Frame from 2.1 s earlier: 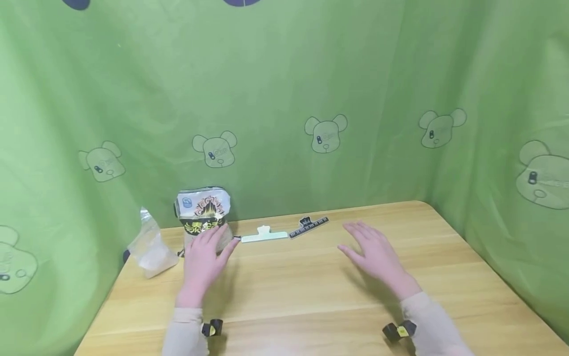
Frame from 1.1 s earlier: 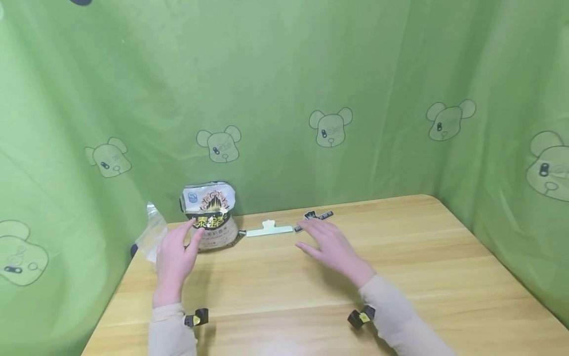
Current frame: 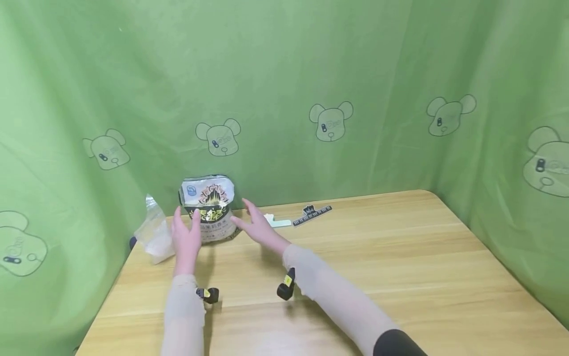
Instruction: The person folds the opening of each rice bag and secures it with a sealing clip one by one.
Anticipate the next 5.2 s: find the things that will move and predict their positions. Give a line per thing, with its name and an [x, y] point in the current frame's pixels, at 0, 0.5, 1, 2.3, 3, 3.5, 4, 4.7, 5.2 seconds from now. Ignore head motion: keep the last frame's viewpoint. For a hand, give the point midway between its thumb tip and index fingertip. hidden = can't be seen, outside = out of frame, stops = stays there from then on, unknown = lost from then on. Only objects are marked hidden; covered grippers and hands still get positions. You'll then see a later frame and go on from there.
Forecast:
printed rice bag: [210, 209] [210, 209] [209, 208] [211, 212] [210, 220] [210, 226] [213, 232] [223, 236] [237, 236]
right hand: [252, 206] [243, 198] [240, 198] [240, 204] [238, 210] [238, 215] [242, 219] [255, 223] [268, 223]

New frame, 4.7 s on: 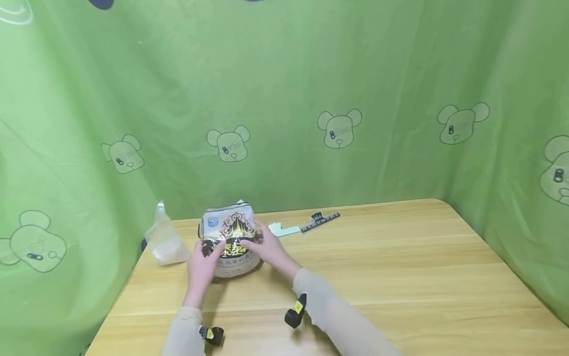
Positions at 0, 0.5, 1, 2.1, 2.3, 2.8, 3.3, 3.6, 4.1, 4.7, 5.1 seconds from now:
printed rice bag: [230, 239] [244, 240] [259, 240] [296, 238] [303, 238] [320, 238] [337, 238] [348, 240] [362, 240] stops
left hand: [230, 237] [242, 239] [258, 239] [294, 237] [301, 237] [318, 236] [332, 236] [343, 236] [358, 238] [362, 238] [355, 233]
right hand: [262, 228] [275, 228] [291, 229] [329, 229] [336, 229] [354, 229] [372, 229] [383, 230] [399, 232] [406, 233] [408, 232]

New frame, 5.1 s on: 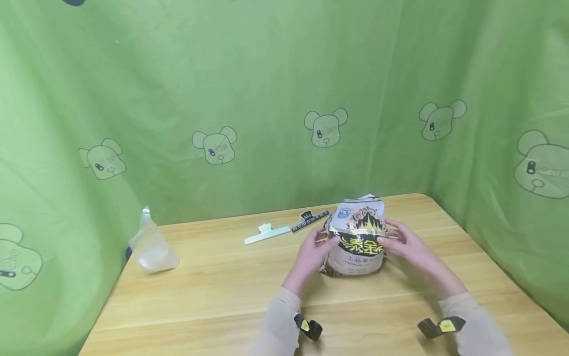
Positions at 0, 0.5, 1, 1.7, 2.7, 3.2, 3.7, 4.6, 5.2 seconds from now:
left hand: [345, 230] [334, 218] [333, 208] [342, 212] [344, 217] [344, 218] stops
right hand: [395, 227] [408, 215] [392, 196] [367, 204] [370, 206] [375, 204] [383, 197] [376, 202] [376, 205]

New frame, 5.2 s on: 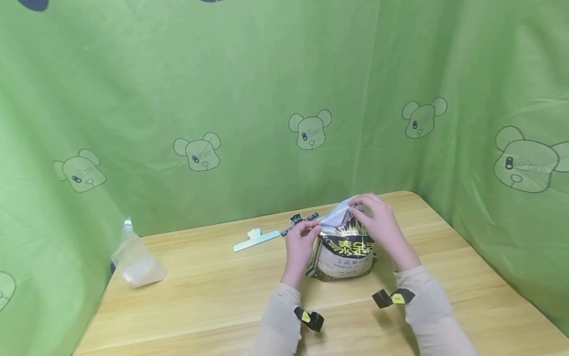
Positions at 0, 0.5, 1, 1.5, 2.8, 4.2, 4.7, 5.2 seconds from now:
left hand: [334, 224] [337, 220] [347, 213] [356, 208] [346, 214] [331, 222] stops

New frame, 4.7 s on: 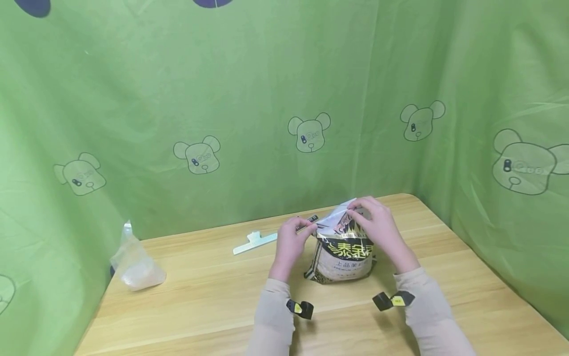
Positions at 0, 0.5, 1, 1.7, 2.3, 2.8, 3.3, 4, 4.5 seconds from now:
left hand: [328, 225] [326, 224] [306, 219] [298, 218] [303, 215] [305, 216] [308, 221] stops

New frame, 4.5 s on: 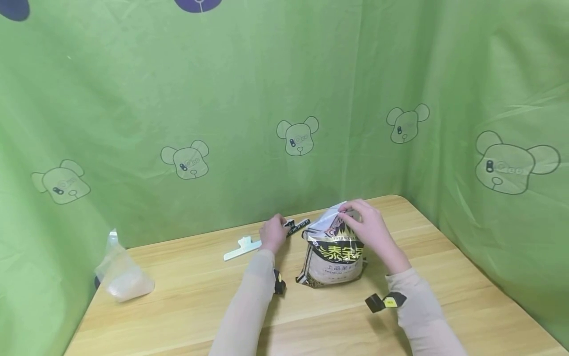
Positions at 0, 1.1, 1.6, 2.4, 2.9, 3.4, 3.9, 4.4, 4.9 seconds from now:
black patterned sealing clip: [293, 228] [290, 228] [285, 223] [276, 221] [276, 221] [282, 221] [291, 226] [294, 229] [296, 230]
left hand: [302, 223] [302, 225] [296, 222] [288, 218] [286, 217] [290, 219] [297, 223] [300, 226] [303, 228]

